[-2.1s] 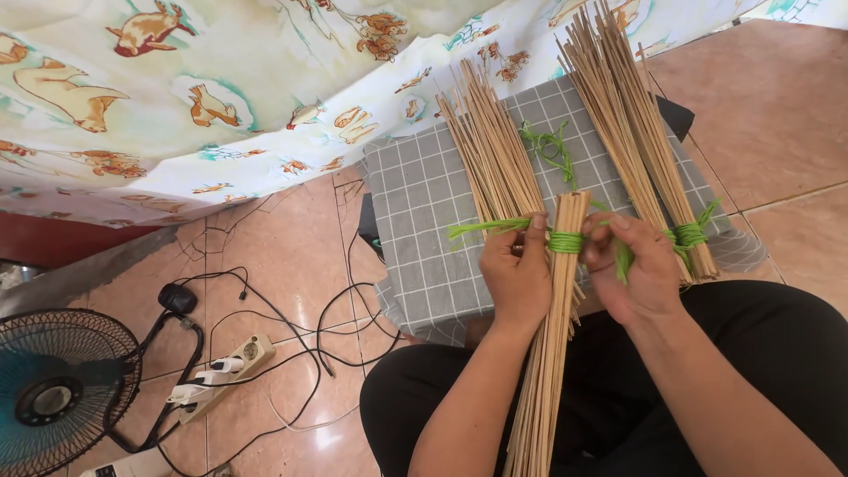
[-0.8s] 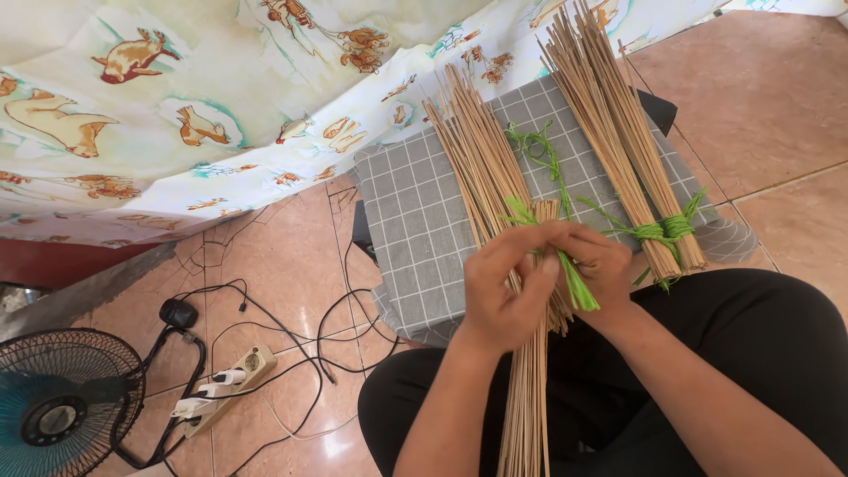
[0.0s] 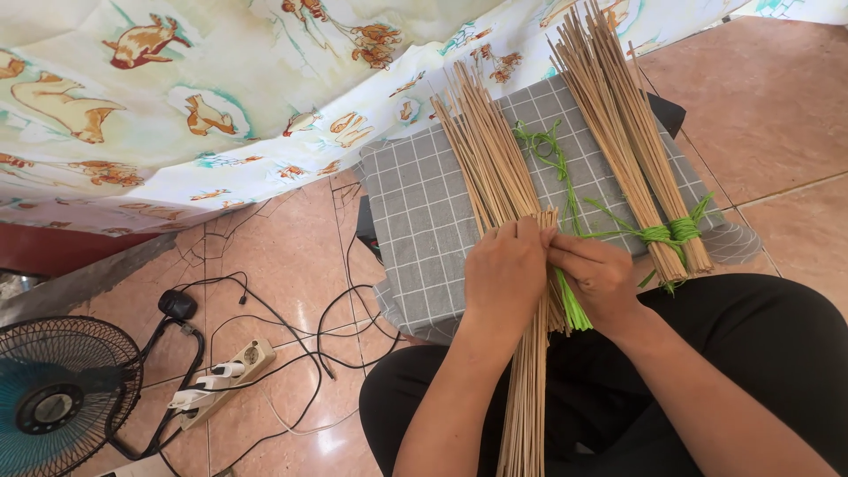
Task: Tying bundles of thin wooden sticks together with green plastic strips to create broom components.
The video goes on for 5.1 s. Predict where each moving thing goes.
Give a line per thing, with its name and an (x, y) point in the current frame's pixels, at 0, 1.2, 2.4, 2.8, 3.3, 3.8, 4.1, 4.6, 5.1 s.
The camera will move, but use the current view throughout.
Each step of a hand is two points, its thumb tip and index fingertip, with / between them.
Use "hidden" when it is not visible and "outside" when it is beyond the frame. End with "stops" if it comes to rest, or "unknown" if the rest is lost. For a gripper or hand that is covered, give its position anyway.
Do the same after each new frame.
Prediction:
bundle of thin wooden sticks: (529, 351) (532, 347) (523, 344) (525, 345) (521, 346) (513, 342) (512, 346) (573, 329) (759, 151)
green plastic strip: (562, 278) (550, 251) (543, 242) (540, 249) (535, 237) (520, 249) (516, 253) (606, 200) (803, 298)
left hand: (548, 230)/(527, 244) (548, 257)/(562, 251) (542, 253)/(545, 251) (531, 248)/(542, 250) (534, 240)/(541, 246) (507, 237)/(508, 211) (488, 232)/(484, 201) (502, 231)/(491, 201) (426, 216)/(425, 203)
right hand: (547, 257)/(539, 244) (557, 231)/(547, 225) (559, 238)/(555, 244) (551, 245)/(553, 240) (552, 244)/(549, 251) (561, 258)/(570, 278) (561, 259)/(567, 258) (606, 258)/(592, 241) (767, 239)/(806, 209)

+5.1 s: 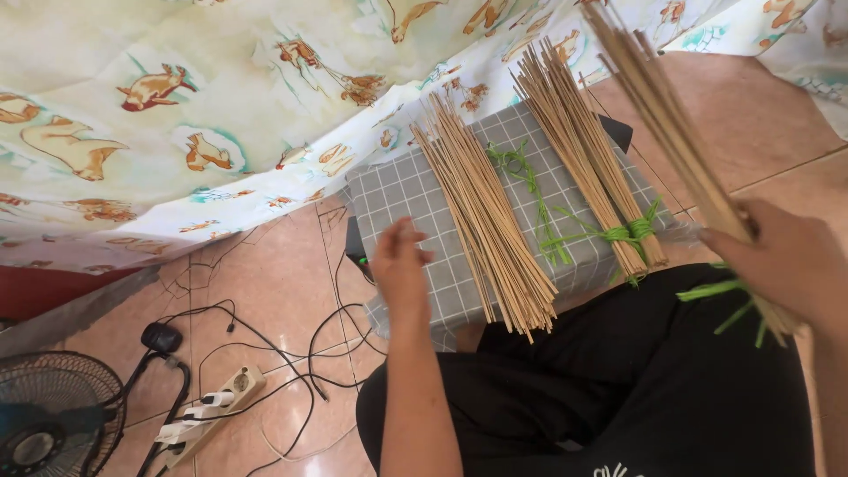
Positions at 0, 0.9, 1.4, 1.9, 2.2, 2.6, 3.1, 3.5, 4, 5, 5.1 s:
bundle of thin wooden sticks: (692, 166) (588, 154) stops
bundle of thin wooden sticks: (485, 215) (481, 206) (479, 214) (483, 218) (481, 222) (465, 237) (386, 166) (419, 164) (417, 155) (452, 148) (448, 146)
green plastic strip: (742, 289) (624, 227) stops
left hand: (410, 233)/(409, 221) (477, 268)/(463, 263) (484, 276)/(484, 281) (483, 289)/(485, 279) (467, 252)/(443, 237) (482, 235)/(481, 225) (444, 196)/(429, 189) (456, 214)/(447, 231) (456, 211)/(450, 215) (475, 212)/(466, 226) (475, 209)/(467, 224)
right hand: (709, 241)/(737, 213) (531, 265)/(545, 233) (519, 293)/(503, 260) (499, 287)/(501, 259) (502, 298)/(494, 282) (500, 340)/(485, 292) (531, 278)/(518, 251) (503, 300)/(496, 280) (501, 297)/(493, 281) (530, 224)/(514, 212) (542, 199)/(519, 192)

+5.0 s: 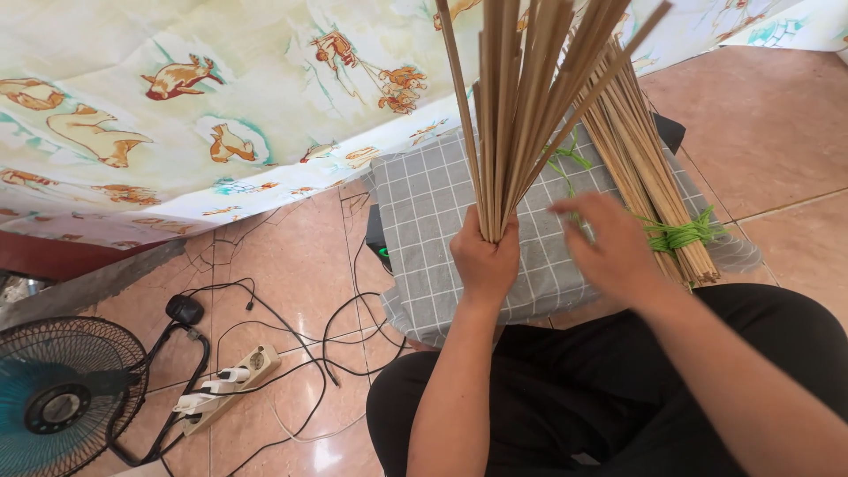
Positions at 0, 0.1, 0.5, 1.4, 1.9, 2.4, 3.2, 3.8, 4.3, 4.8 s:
bundle of thin wooden sticks: (507, 152) (510, 149) (447, 147) (411, 169) (436, 168) (423, 177) (418, 343) (464, 353) (441, 356) (432, 379)
green plastic strip: (567, 167) (567, 167) (544, 184) (550, 204) (557, 204) (572, 208) hidden (772, 356) (660, 400) hidden
left hand: (509, 209)/(498, 223) (510, 207)/(499, 222) (494, 193)/(493, 207) (502, 210)/(500, 210) (531, 226)/(531, 227) (513, 231)/(423, 222) (564, 339)/(531, 314) (573, 350)/(558, 329) (545, 329)/(529, 317) (574, 396)/(547, 370)
right hand: (566, 225)/(550, 211) (580, 199)/(556, 189) (564, 192)/(553, 181) (543, 280)/(532, 257) (517, 322)/(521, 317) (555, 300)/(560, 297) (738, 304)/(591, 274) (649, 241)/(667, 176) (583, 309)/(559, 318) (585, 302)/(574, 314)

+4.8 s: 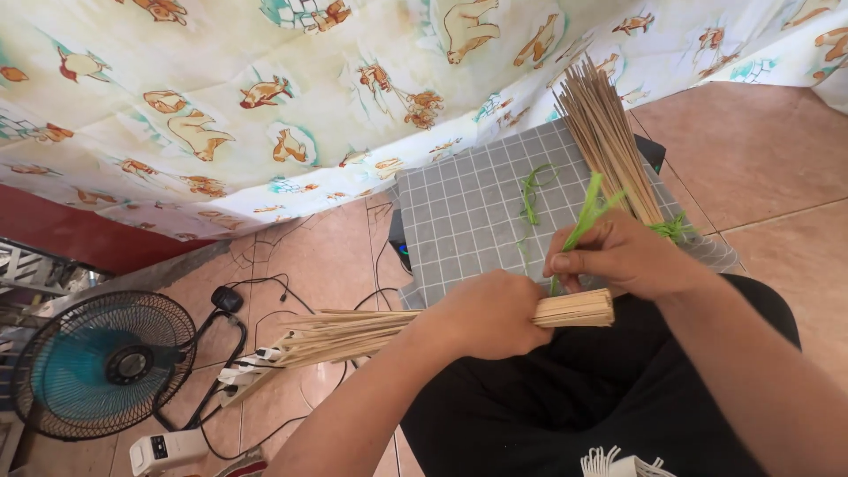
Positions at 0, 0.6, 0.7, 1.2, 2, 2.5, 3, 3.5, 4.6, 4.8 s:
bundle of thin wooden sticks: (437, 325) (453, 326) (460, 323) (432, 280) (395, 310) (382, 293) (387, 301) (392, 312) (438, 332) (369, 322)
green plastic strip: (572, 238) (550, 237) (551, 234) (518, 252) (514, 259) (562, 295) (576, 316) (588, 329) (597, 315) (553, 306)
left hand: (546, 333)/(529, 323) (564, 347)/(546, 330) (563, 340)/(564, 334) (505, 264)/(513, 257) (486, 274)/(482, 281) (524, 280)/(516, 286) (539, 296)/(531, 305) (549, 311)/(540, 321) (566, 326)/(542, 315) (520, 303)/(518, 312)
right hand: (556, 263)/(548, 273) (547, 270)/(549, 278) (553, 243)/(533, 238) (575, 333)/(558, 310) (519, 270)/(520, 279) (569, 246)/(559, 241) (610, 284)/(592, 270) (623, 313)/(616, 307) (591, 320)/(578, 317) (611, 369)/(607, 366)

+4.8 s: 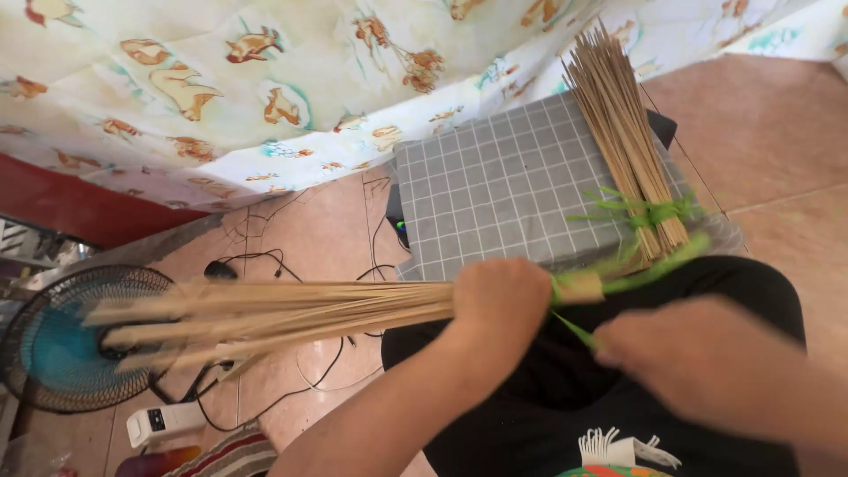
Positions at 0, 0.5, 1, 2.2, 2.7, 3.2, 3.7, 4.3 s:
bundle of thin wooden sticks: (364, 307) (381, 324) (507, 372) (520, 305) (521, 311) (521, 306) (517, 298) (522, 308)
green plastic strip: (555, 291) (537, 263) (564, 274) (535, 218) (543, 214) (547, 242) (533, 221) (546, 224)
left hand: (522, 289)/(519, 298) (504, 265)/(498, 253) (595, 285)/(562, 285) (522, 195)/(530, 203) (581, 250)/(575, 215) (543, 208)/(529, 218) (527, 211)/(539, 217) (544, 230)/(545, 226)
right hand: (615, 357)/(610, 353) (567, 326)/(553, 313) (602, 293)/(589, 288) (585, 196)/(549, 200) (539, 227)/(534, 214) (543, 236)/(536, 231) (530, 243)/(521, 239) (553, 209)/(546, 208)

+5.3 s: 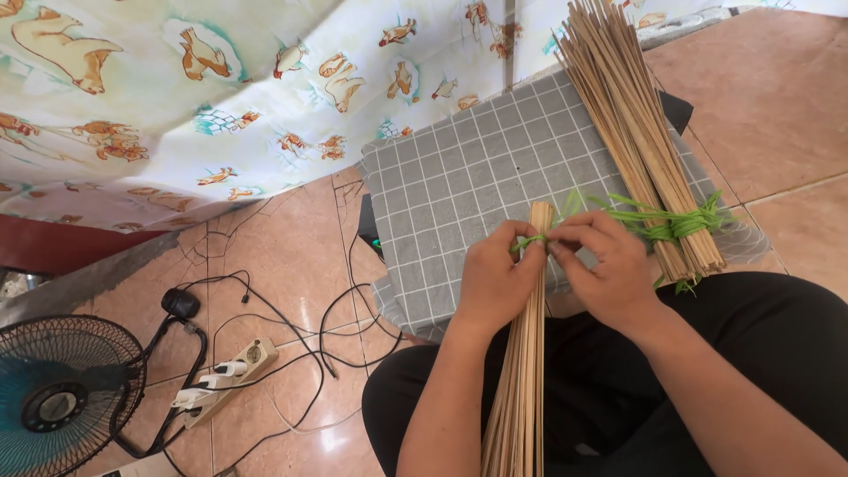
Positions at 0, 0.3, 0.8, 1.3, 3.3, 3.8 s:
bundle of thin wooden sticks: (523, 344) (528, 346) (527, 346) (531, 348) (756, 142) (636, 137)
green plastic strip: (541, 240) (548, 243) (545, 246) (552, 243) hidden (685, 275)
left hand: (535, 247)/(537, 246) (541, 253)/(546, 250) (540, 243)/(545, 241) (543, 243)/(549, 243) (458, 202)/(458, 188) (473, 205)/(474, 190)
right hand: (546, 246)/(546, 238) (556, 238)/(551, 239) (550, 245)/(548, 238) (562, 251)/(570, 270) (847, 236)/outside (667, 222)/(677, 159)

